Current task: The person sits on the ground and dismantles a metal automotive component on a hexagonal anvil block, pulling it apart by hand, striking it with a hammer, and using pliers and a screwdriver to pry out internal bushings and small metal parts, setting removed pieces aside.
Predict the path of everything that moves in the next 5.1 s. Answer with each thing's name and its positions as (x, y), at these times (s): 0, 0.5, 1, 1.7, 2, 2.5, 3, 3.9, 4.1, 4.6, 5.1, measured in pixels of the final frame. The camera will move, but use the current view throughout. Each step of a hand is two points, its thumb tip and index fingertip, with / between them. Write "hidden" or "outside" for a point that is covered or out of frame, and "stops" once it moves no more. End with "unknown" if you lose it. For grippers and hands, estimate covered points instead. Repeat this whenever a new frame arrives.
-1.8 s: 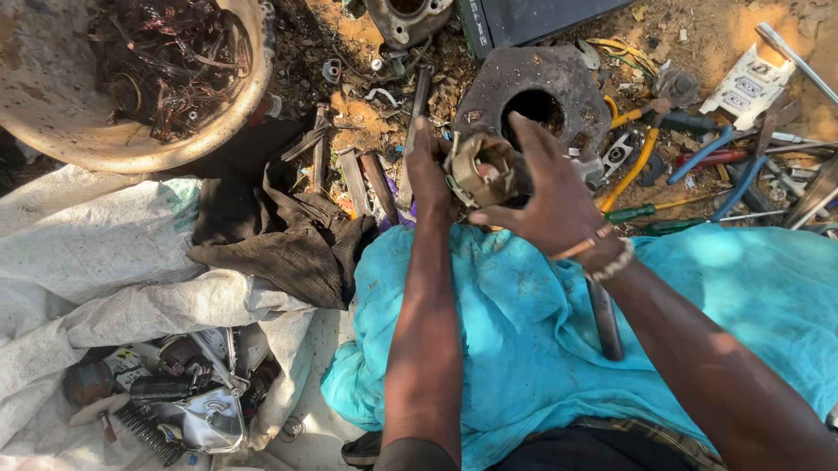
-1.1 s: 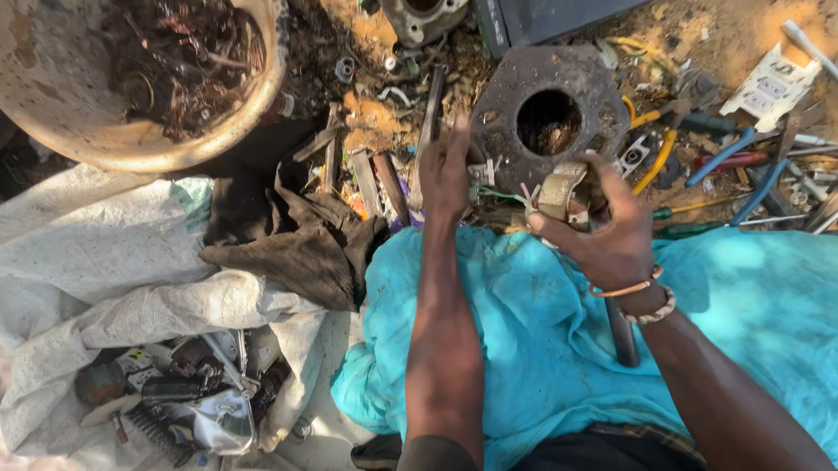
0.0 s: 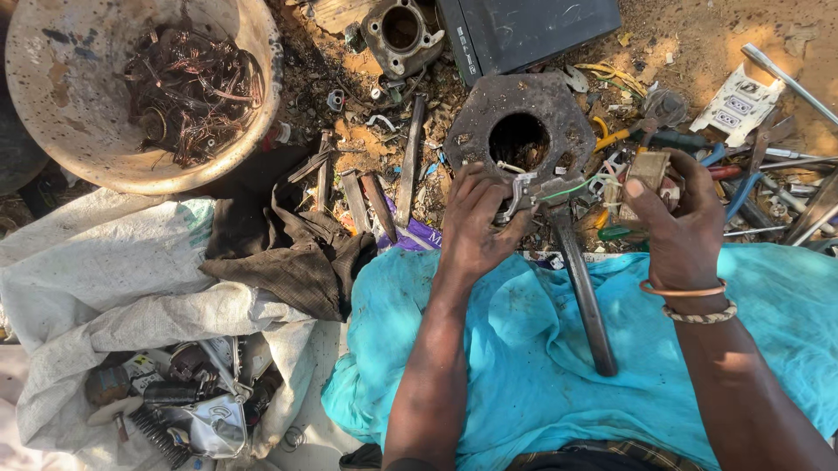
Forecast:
motor stator core with copper windings: (648, 187) (539, 144) (460, 219) (442, 204) (435, 198) stops
silver metal bearing bracket: (515, 196) (426, 165) (427, 170) (427, 176) (424, 208) (395, 194) (393, 190) (488, 250) (559, 318) (724, 442) (722, 452)
blue-handled metal snips: (746, 164) (746, 164) (746, 164) (748, 154) (767, 194) (536, 291) (444, 249) (628, 319) (677, 331) (773, 419) (806, 439)
left hand: (528, 208)/(514, 195) (430, 168)/(427, 177) (393, 182)/(388, 198) (443, 179)/(425, 167) (442, 208)/(417, 197) (413, 194)/(390, 186) (411, 191)/(390, 181) (496, 270)/(475, 236) (605, 343)/(582, 278) outside/(738, 401) outside/(748, 432)
right hand: (631, 185)/(659, 149) (505, 156)/(542, 109) (446, 247)/(476, 197) (689, 174)/(778, 149) (746, 221)/(778, 202) (551, 343)/(499, 299) (462, 276)/(435, 269) (587, 371)/(599, 324) (634, 370)/(699, 310) (777, 433)/outside (820, 450)/outside

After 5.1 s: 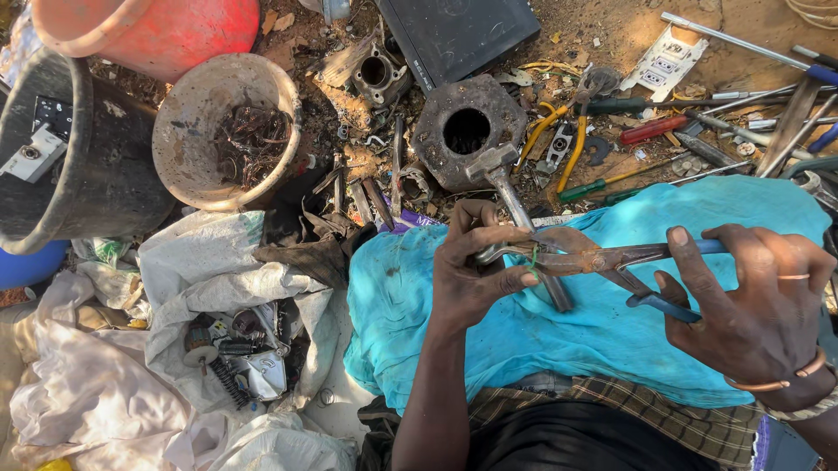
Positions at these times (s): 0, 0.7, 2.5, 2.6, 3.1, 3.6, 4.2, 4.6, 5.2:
silver metal bearing bracket: (504, 251) (485, 254) outside (271, 379) (456, 233) (510, 270) (493, 272) (489, 275) (482, 256)
blue-handled metal snips: (618, 262) (601, 251) hidden (652, 82) (645, 100) stops
long thin screw: hidden hidden hidden hidden (476, 224) (489, 237) (505, 253) (516, 265) (501, 267)
left hand: (539, 285)/(523, 235) (546, 270)/(507, 235) (236, 446)/(224, 451) (265, 374)/(261, 371) (435, 212)/(454, 219) (490, 248)/(494, 261) (464, 250)/(486, 264) (462, 252)/(480, 265) (455, 233)/(475, 249)
right hand: (672, 290)/(666, 238) (667, 295)/(644, 230) unknown

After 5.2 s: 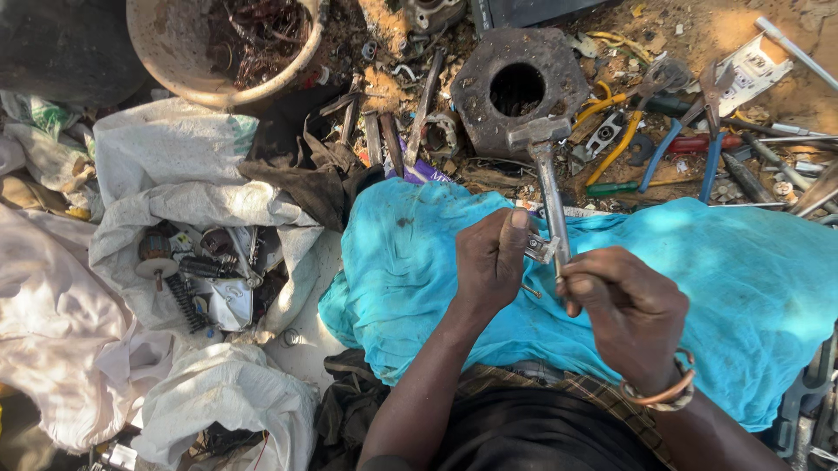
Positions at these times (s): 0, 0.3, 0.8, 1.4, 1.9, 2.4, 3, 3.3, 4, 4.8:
silver metal bearing bracket: (538, 247) (547, 175) (514, 133) (503, 131) (495, 125) (493, 128) (491, 127) (487, 127) (486, 117) (461, 105)
long thin screw: (558, 266) (567, 178) (515, 112) (509, 124) hidden hidden (496, 127) hidden hidden hidden
left hand: (519, 214)/(526, 237) (533, 138)/(527, 170) (491, 106)/(501, 142) (479, 105)/(501, 128) (476, 98)/(495, 119) (477, 98)/(491, 124) (471, 97)/(492, 121) (472, 95)/(483, 114) (469, 92)/(476, 125) (435, 88)/(458, 102)
right hand: (577, 270)/(570, 263) (580, 173)/(571, 175) (522, 121)/(528, 111) (502, 143)/(512, 140) (504, 141)/(502, 142) (490, 146)/(493, 135) (509, 128)/(509, 126) (494, 130)/(504, 110) (499, 129)/(499, 124) (529, 138)/(525, 128)

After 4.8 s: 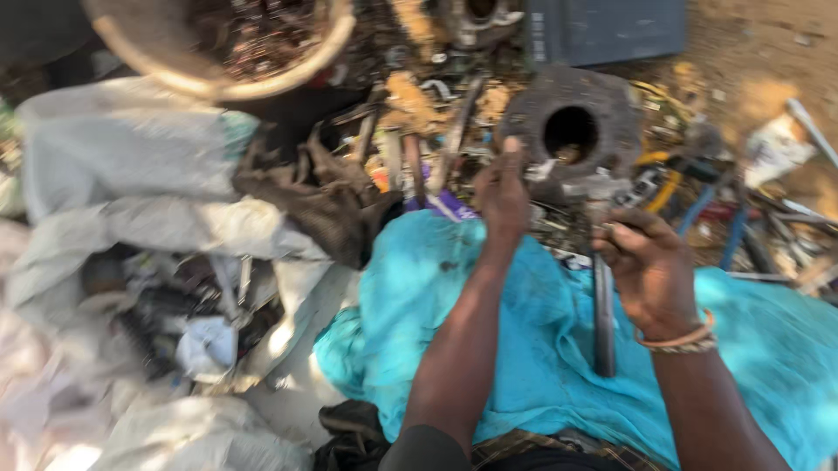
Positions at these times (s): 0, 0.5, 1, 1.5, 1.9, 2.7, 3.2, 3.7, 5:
silver metal bearing bracket: (538, 170) (516, 146) (537, 163) (562, 177) (569, 167) hidden hidden hidden (555, 163)
left hand: (514, 148)/(531, 163) (492, 129)/(523, 146) (519, 147)/(541, 162) (546, 162)/(552, 177) (553, 149)/(550, 179) (563, 154)/(553, 177) (563, 155)/(550, 174) (562, 153)/(548, 176) (566, 155)/(545, 181)
right hand: (626, 228)/(616, 213) (500, 315)/(518, 245) (601, 249)/(577, 249) (572, 232)/(558, 244) (592, 241)/(585, 245) (574, 253)/(584, 240) (577, 240)/(576, 244) (579, 238)/(571, 243) (573, 240)/(560, 251)

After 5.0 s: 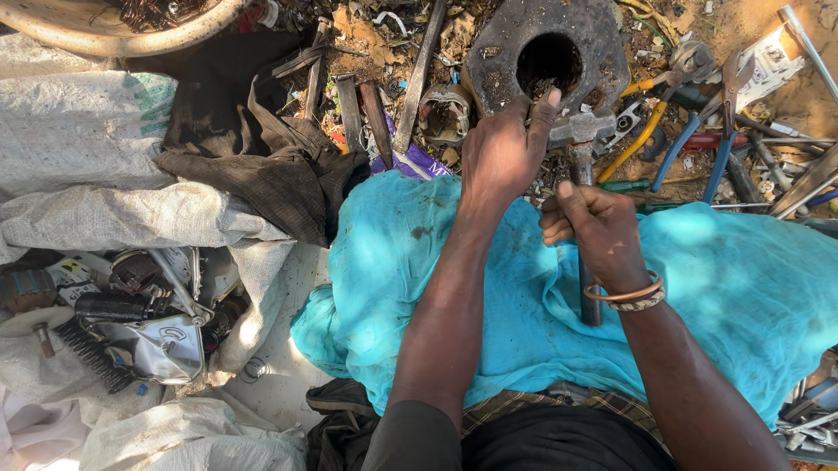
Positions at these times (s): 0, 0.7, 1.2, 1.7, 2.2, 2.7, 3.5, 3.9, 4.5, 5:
silver metal bearing bracket: (540, 105) (549, 91) (531, 66) (566, 120) (582, 149) (614, 131) (543, 120) (537, 117) (572, 97) (537, 97)
left hand: (554, 94)/(529, 127) (542, 86)/(519, 103) (506, 63)/(526, 73) (533, 82)/(576, 95) (543, 112)/(598, 112) (586, 165)/(607, 121) (529, 92)/(556, 83) (526, 83)/(564, 79) (535, 85)/(572, 87) (513, 70)/(545, 72)
right hand: (562, 190)/(548, 203) (592, 186)/(577, 183) (516, 266)/(507, 192) (590, 212)/(606, 181) (581, 204)/(617, 167) (598, 171)/(622, 145) (679, 157)/(680, 142) (760, 187)/(693, 161) (542, 135)/(549, 128) (589, 142)/(586, 141)

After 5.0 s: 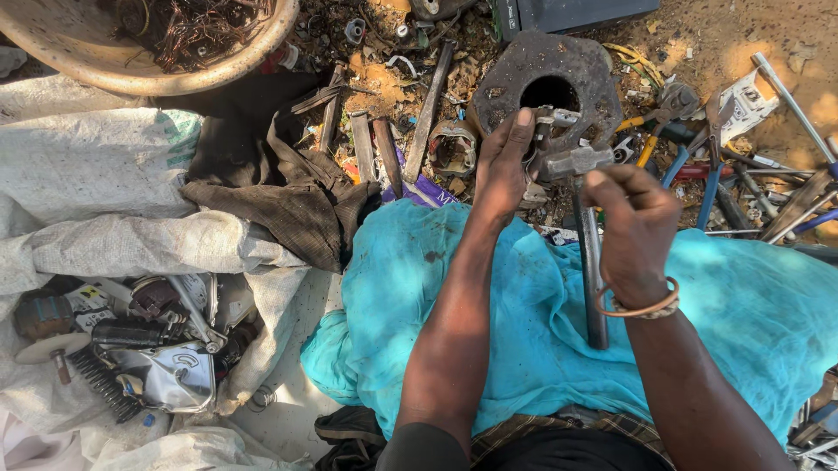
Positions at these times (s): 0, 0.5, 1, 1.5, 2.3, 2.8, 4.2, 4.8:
silver metal bearing bracket: (545, 137) (534, 157) (598, 145) (524, 146) (529, 168) (518, 152) (549, 161) (513, 157)
screwdriver with green handle and yellow shaft: hidden (669, 209) (673, 205) (675, 204) (634, 254) (592, 241) (643, 231) (633, 248)
left hand: (523, 114)/(552, 115) (525, 129)/(550, 119) (575, 152)/(585, 125) (509, 112)/(531, 121) (506, 124)/(540, 135) (487, 122)/(527, 126) (531, 133)/(548, 143) (489, 120)/(514, 130)
right hand: (596, 179)/(592, 177) (540, 244)/(543, 219) (589, 151)/(587, 143) (625, 208)/(631, 193) (688, 310)/(672, 282) (629, 299)/(628, 274) (657, 262)/(652, 237) (635, 282)/(622, 268)

